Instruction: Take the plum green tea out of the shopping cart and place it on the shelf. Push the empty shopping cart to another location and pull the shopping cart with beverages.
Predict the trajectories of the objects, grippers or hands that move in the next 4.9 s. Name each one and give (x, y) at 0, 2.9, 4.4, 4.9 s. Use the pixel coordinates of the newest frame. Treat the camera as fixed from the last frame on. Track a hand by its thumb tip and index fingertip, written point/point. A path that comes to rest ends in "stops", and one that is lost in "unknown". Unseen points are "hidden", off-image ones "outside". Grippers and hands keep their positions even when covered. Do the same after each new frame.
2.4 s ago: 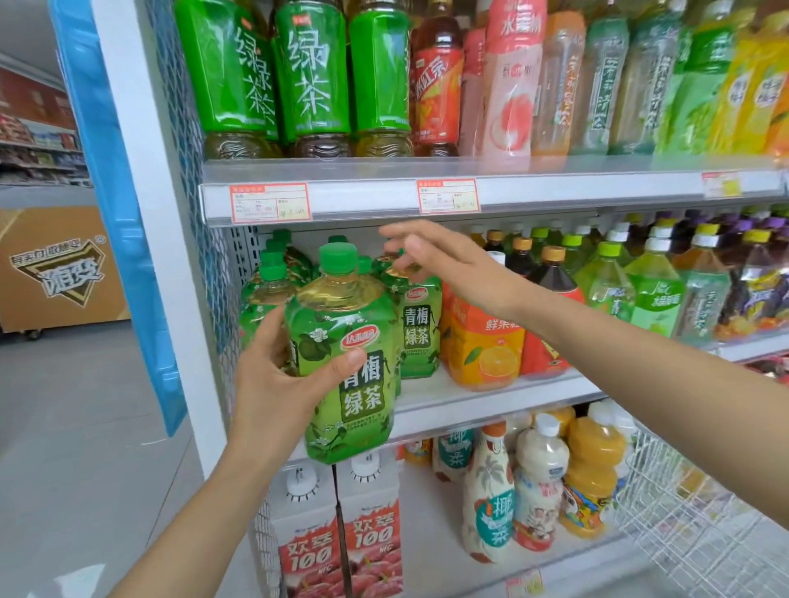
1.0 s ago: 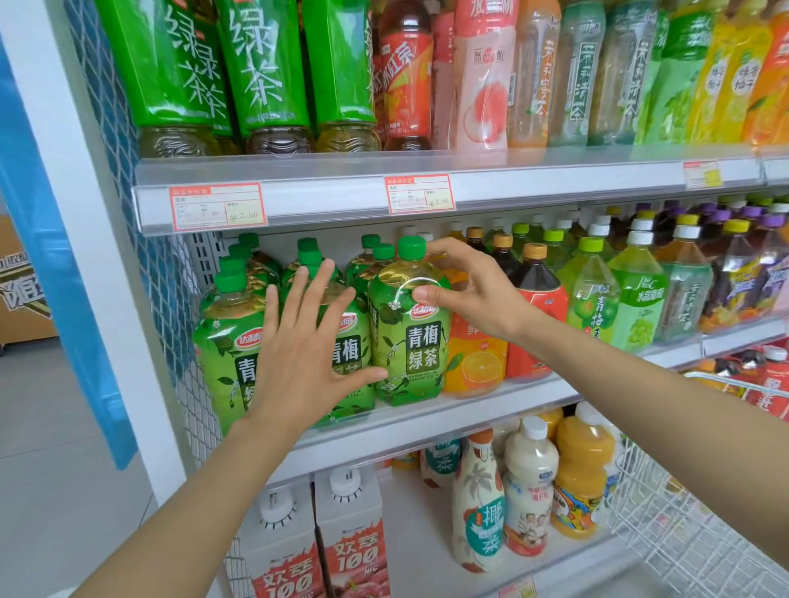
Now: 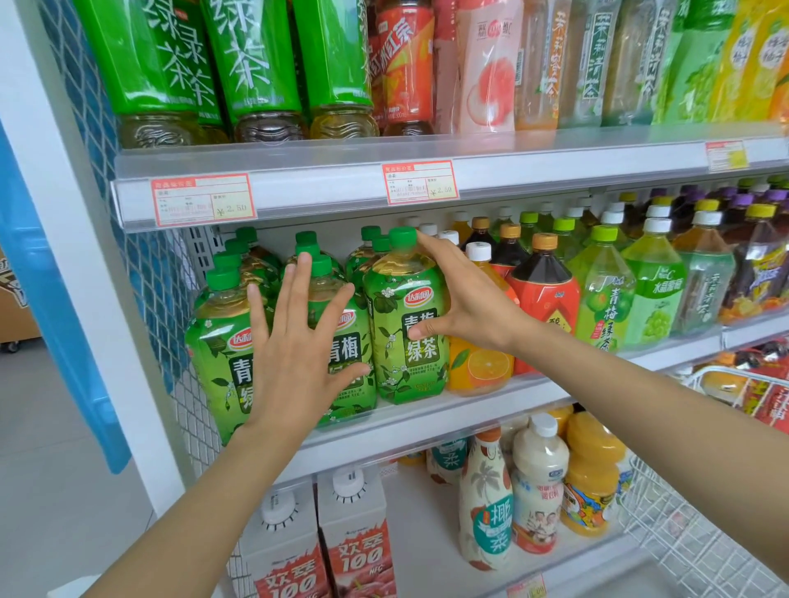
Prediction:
white shopping cart with a sticker on its red handle: (713, 499) (713, 499) outside outside
left hand: (365, 365)/(341, 284) (553, 294)/(495, 287) outside outside
right hand: (405, 339)/(413, 232) outside unknown

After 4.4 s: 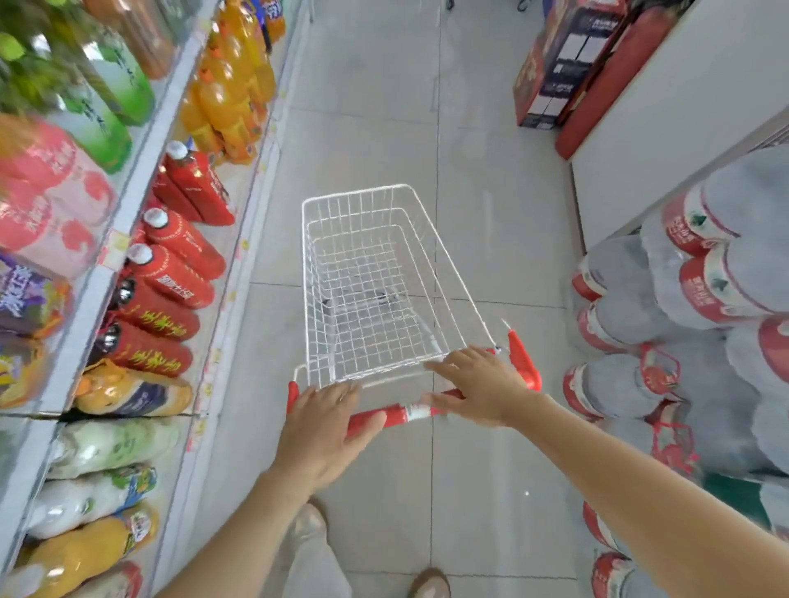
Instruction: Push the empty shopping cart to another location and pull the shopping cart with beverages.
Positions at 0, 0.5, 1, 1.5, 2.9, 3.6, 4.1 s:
white shopping cart with a sticker on its red handle: (376, 302) (447, 168) (461, 47) outside outside outside outside
left hand: (387, 413)/(364, 378) (429, 210)/(414, 215) (443, 52)/(428, 75) outside outside outside outside
right hand: (423, 394)/(424, 361) (457, 225)/(465, 223) (465, 64)/(473, 79) outside outside outside outside

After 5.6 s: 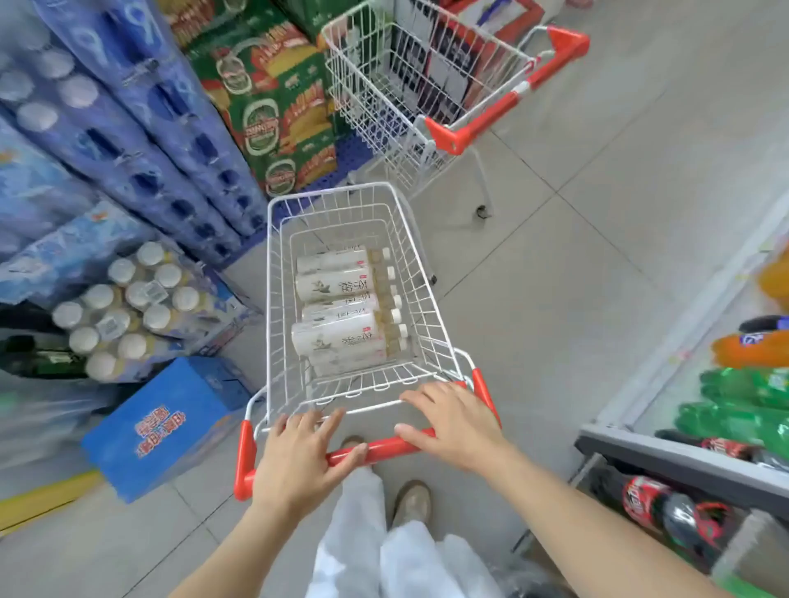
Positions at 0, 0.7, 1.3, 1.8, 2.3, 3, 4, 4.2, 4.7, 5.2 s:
white shopping cart with a plain red handle: (351, 308) (500, 329) (629, 297) (710, 220) (768, 140) outside outside outside outside outside
left hand: (362, 443)/(342, 422) (464, 443)/(452, 397) (637, 361)/(604, 334) (748, 242)/(703, 238) outside/(777, 139) outside outside outside outside outside
right hand: (398, 424)/(405, 399) (496, 456)/(500, 435) (655, 381)/(638, 376) (758, 265)/(729, 276) outside outside outside outside outside outside

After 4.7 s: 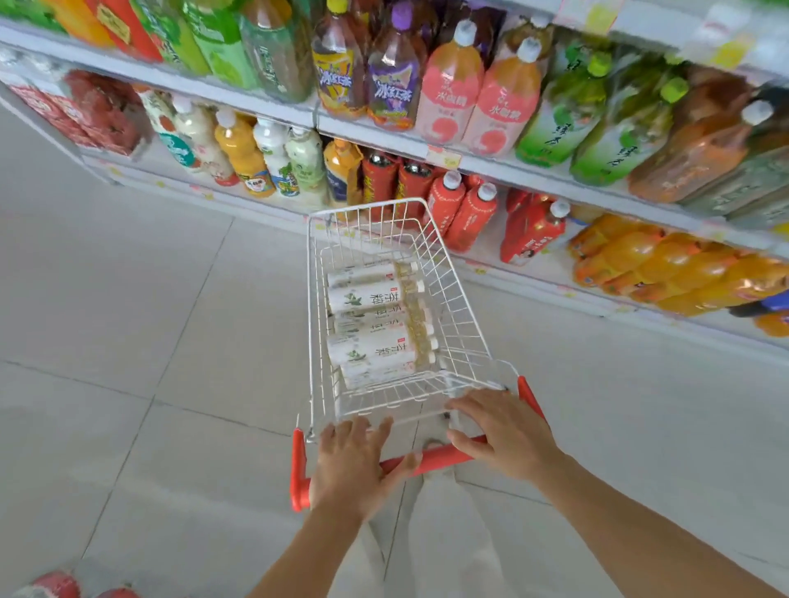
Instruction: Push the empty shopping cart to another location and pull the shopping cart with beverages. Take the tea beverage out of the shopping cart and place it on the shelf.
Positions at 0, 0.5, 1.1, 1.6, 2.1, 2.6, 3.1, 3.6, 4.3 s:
white shopping cart with a plain red handle: (388, 318) (496, 311) (546, 339) stops
white-label tea bottle: (374, 296) (374, 296) (374, 296) (374, 296) (533, 297) (645, 254) outside hidden hidden
white-label tea bottle: (377, 344) (377, 344) (377, 344) (377, 344) (526, 338) (642, 304) outside hidden hidden
left hand: (417, 452)/(391, 407) (527, 422)/(489, 386) (598, 366)/(569, 367) (562, 294)/(566, 283) (545, 316)/(550, 289) (613, 279)/(648, 245) outside unknown
right hand: (449, 427)/(445, 404) (549, 426)/(541, 407) (651, 389)/(631, 381) (573, 296)/(578, 359) (552, 318)/(573, 347) (613, 296)/(655, 310) outside unknown

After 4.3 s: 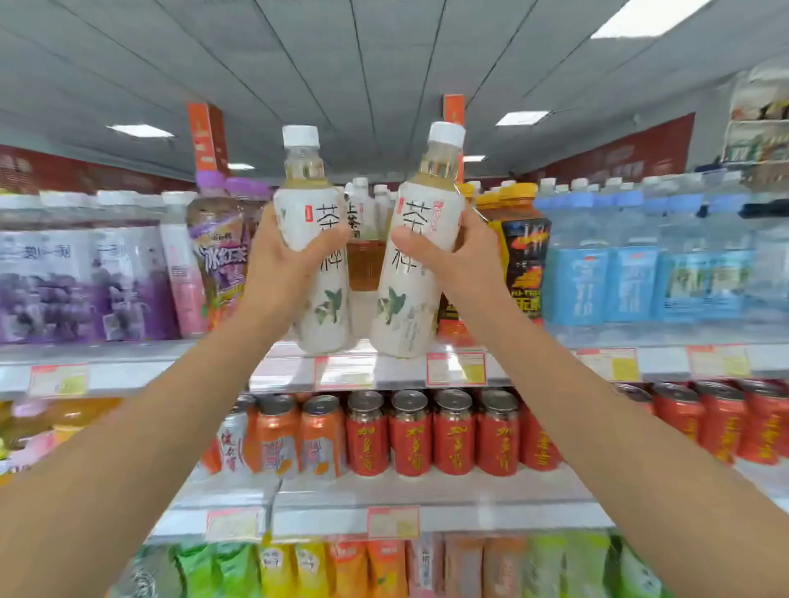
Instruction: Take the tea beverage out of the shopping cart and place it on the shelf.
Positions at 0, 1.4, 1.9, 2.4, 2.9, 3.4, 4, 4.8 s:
white-label tea bottle: (314, 247) (329, 259) (396, 252) stops
white-label tea bottle: (417, 247) (338, 249) stops
left hand: (352, 229)/(316, 206) (338, 258)/(318, 244) (333, 331)/(347, 301) (335, 345)/(338, 320) outside outside outside outside
right hand: (393, 236)/(418, 210) (355, 196)/(373, 203) (377, 240)/(400, 211) (369, 249)/(390, 215) outside outside outside outside

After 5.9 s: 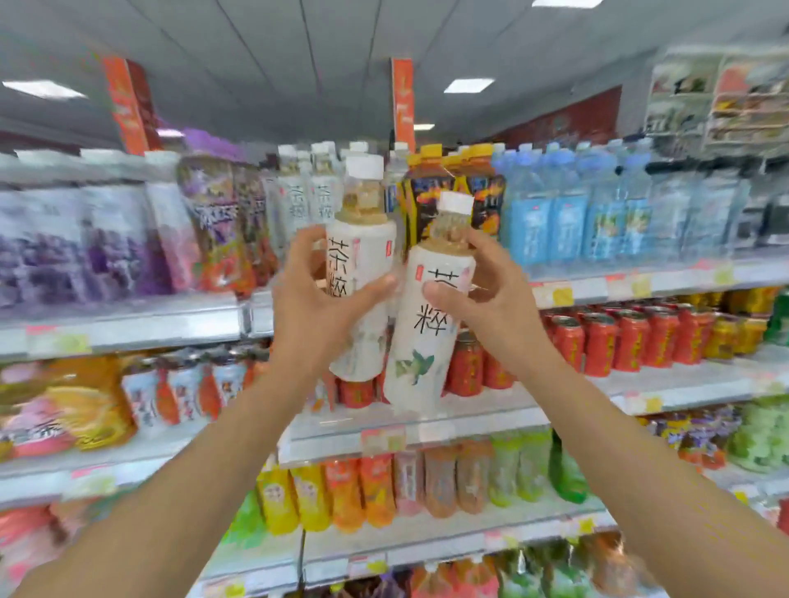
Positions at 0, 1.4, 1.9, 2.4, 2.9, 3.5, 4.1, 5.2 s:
white-label tea bottle: (360, 271) (282, 214) (296, 225) hidden hidden hidden hidden hidden
white-label tea bottle: (430, 308) (321, 213) (338, 218) stops
white-label tea bottle: outside outside outside outside outside outside outside (267, 221)
white-label tea bottle: hidden hidden hidden outside outside outside outside (359, 222)
left hand: (396, 283)/(347, 242) (306, 233)/(249, 187) (437, 319)/(436, 292) outside outside outside outside/(659, 595) (296, 221)/(247, 159)
right hand: (425, 286)/(450, 233) (315, 197)/(337, 163) (474, 308)/(471, 291) outside outside outside outside (359, 193)/(385, 145)

